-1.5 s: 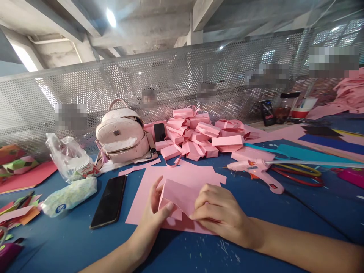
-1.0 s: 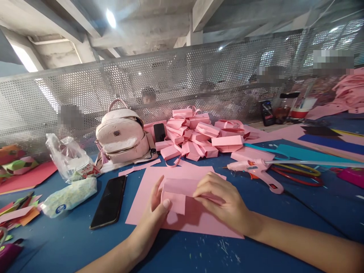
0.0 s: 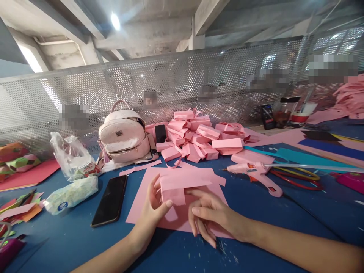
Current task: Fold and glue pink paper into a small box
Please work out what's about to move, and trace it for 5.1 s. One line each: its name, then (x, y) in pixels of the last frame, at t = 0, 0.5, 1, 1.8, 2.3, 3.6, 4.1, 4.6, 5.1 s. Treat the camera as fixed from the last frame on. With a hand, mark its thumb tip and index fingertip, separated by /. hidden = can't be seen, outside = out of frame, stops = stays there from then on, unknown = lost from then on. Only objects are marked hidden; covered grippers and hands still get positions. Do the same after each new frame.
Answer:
folded pink paper box: (183, 184) (181, 181) (190, 191) (180, 179) (183, 186) (178, 189) (187, 183) (184, 190) (184, 191)
left hand: (172, 195)/(162, 173) (169, 191)/(160, 173) (179, 210)/(167, 172) (154, 177)/(177, 186) (161, 194)/(167, 174) (158, 181)/(157, 168) (168, 187)/(161, 170) (159, 179)/(155, 169) (177, 232)/(196, 214)
right hand: (190, 207)/(183, 203) (191, 201)/(190, 207) (199, 219)/(181, 228) (195, 188)/(201, 168) (193, 190)/(192, 176) (194, 223)/(178, 185) (200, 176)/(189, 175) (192, 185)/(185, 187) (194, 185)/(191, 190)

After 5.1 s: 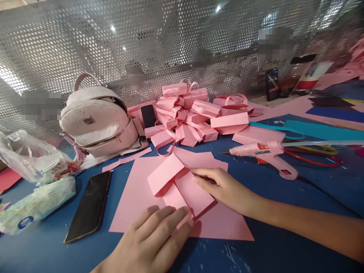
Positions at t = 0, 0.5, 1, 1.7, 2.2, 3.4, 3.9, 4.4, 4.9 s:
left hand: (172, 241)/(195, 223) (178, 237)/(191, 214) (180, 236)/(187, 215) (179, 232)/(186, 217) (190, 255)/(187, 208) (187, 255)/(191, 214) (186, 257)/(193, 216) (186, 257)/(193, 221) outside/(192, 215)
right hand: (191, 178)/(188, 183) (190, 181)/(177, 175) (190, 185)/(188, 191) (197, 189)/(189, 184) (192, 198)/(185, 190) (194, 185)/(198, 190) (196, 197)/(184, 194) (198, 189)/(188, 185) (200, 201)/(179, 186)

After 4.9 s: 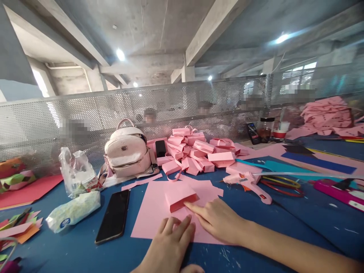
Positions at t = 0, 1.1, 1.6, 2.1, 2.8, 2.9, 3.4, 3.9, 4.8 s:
left hand: outside/(195, 224) (206, 269)/(195, 223) (203, 269)/(195, 223) (203, 266)/(195, 225) (185, 230)/(190, 230) (186, 230)/(190, 229) (186, 229)/(188, 227) (178, 237)/(182, 216) (183, 233)/(182, 217)
right hand: (201, 213)/(185, 202) (195, 217)/(192, 220) (205, 205)/(194, 202) (197, 208)/(187, 211) (201, 206)/(198, 210) (202, 208)/(198, 211) (202, 217)/(187, 212) (198, 217)/(182, 210) (198, 217)/(181, 209)

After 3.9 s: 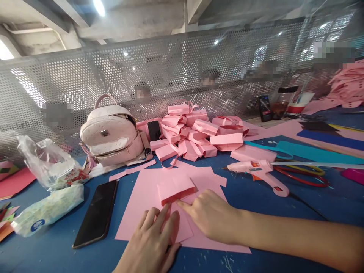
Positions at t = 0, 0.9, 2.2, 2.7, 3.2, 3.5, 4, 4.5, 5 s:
folded pink paper box: (179, 197) (177, 199) (178, 201) (181, 204) (180, 200) (179, 197) (178, 197) (179, 205) (175, 205)
pink hot glue gun: (258, 171) (258, 171) (258, 171) (258, 171) (260, 171) (260, 171) (247, 205) (190, 198) (184, 191)
left hand: (172, 238)/(177, 213) (177, 237)/(177, 215) (177, 237)/(178, 217) (169, 238)/(180, 212) (176, 226)/(173, 216) (174, 217)/(171, 218) (158, 209)/(157, 217) (161, 217)/(165, 215) (161, 218)/(165, 217)
right hand: (197, 213)/(178, 204) (196, 214)/(177, 203) (197, 205)/(179, 203) (238, 219)/(214, 215) (272, 185)/(265, 172) (258, 177)/(260, 184) (245, 210)/(242, 205) (192, 205)/(186, 203) (184, 197)/(180, 195)

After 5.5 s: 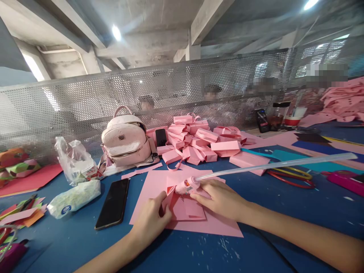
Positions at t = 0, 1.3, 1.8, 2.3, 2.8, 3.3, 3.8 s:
pink hot glue gun: (190, 187) (195, 188) (200, 185) (205, 181) (198, 187) (200, 182) (199, 181)
left hand: (165, 209)/(166, 209) (178, 213)/(180, 217) (185, 224)/(189, 225) (187, 215)/(188, 214) (182, 210)/(188, 206) (183, 214)/(190, 209) (181, 212)/(189, 208)
right hand: (191, 191)/(186, 192) (196, 192)/(204, 197) unknown

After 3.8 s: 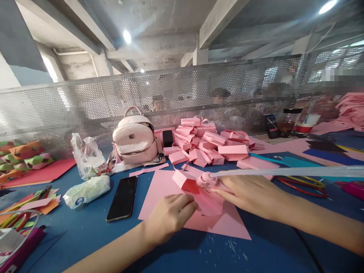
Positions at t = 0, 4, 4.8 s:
pink hot glue gun: (208, 182) (212, 179) (217, 181)
right hand: (214, 184)/(212, 188) (218, 181)/(219, 187) (222, 186)/(219, 188)

